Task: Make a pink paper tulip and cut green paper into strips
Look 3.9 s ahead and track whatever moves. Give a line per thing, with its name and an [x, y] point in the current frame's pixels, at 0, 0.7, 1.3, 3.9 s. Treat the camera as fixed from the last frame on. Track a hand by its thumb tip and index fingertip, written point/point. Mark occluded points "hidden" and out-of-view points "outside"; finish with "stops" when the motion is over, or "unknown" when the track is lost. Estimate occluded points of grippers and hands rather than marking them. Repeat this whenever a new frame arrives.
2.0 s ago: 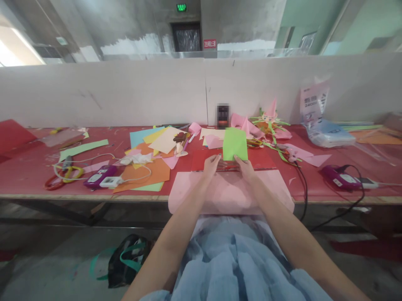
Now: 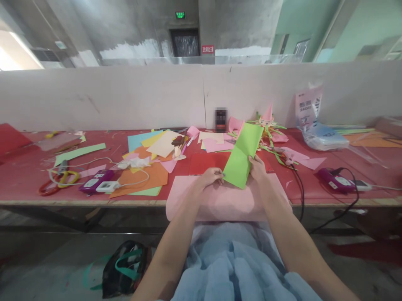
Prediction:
right hand: [226, 159]/[227, 155] [232, 157]/[230, 157] [230, 158]/[230, 158] [227, 148]/[224, 154]

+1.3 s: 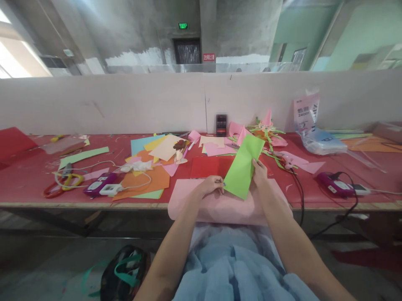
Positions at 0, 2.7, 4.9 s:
green paper sheet: [244, 166] [237, 165] [213, 157]
left hand: [204, 188]/[200, 188] [204, 187]/[200, 188] [185, 168]/[184, 168]
right hand: [230, 162]/[230, 162] [227, 153]/[225, 158] [215, 165]/[216, 170]

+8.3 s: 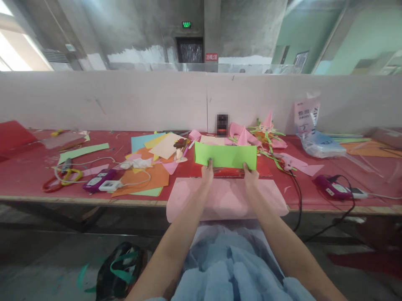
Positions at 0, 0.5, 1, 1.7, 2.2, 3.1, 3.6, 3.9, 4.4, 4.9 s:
green paper sheet: [225, 156] [241, 159] [247, 160] [250, 159] [251, 159] [248, 159] [245, 160] [249, 158] [252, 157] [254, 156]
left hand: [191, 159]/[193, 160] [197, 162]/[199, 163] [196, 162]/[197, 164] [194, 163]/[197, 163] [196, 166]/[199, 160] [193, 162]/[196, 162] [188, 162]/[191, 165] [200, 166]/[200, 166] [208, 173]/[208, 174] [207, 173]/[207, 176]

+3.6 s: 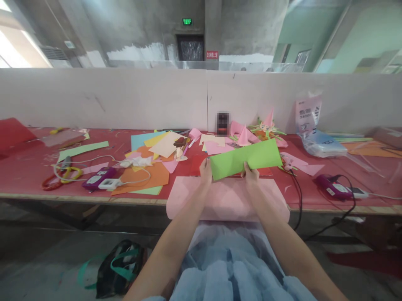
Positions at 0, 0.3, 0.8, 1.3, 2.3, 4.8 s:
green paper sheet: [246, 159] [249, 157] [253, 156] [254, 155] [248, 156] [236, 155]
left hand: [188, 160]/[191, 163] [200, 165]/[200, 164] [208, 172]/[207, 173] [207, 172]/[207, 174] [204, 166]/[202, 178] [190, 163]/[190, 163]

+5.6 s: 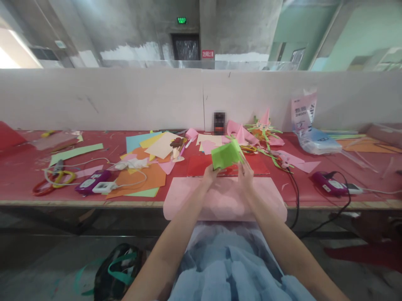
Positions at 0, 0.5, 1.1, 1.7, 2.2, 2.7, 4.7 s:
green paper sheet: [227, 155] [225, 153] [215, 151] [230, 155] [227, 156] [231, 154] [234, 153]
left hand: [200, 169]/[200, 166] [200, 166]/[202, 165] [191, 160]/[195, 158] [203, 168]/[201, 169] [198, 167]/[198, 171] [200, 168]/[200, 170] [203, 172]/[202, 171]
right hand: [219, 165]/[217, 156] [203, 172]/[198, 163] [211, 166]/[209, 167] [208, 167]/[210, 173] [204, 167]/[205, 173] [207, 165]/[207, 172] [208, 167]/[209, 170]

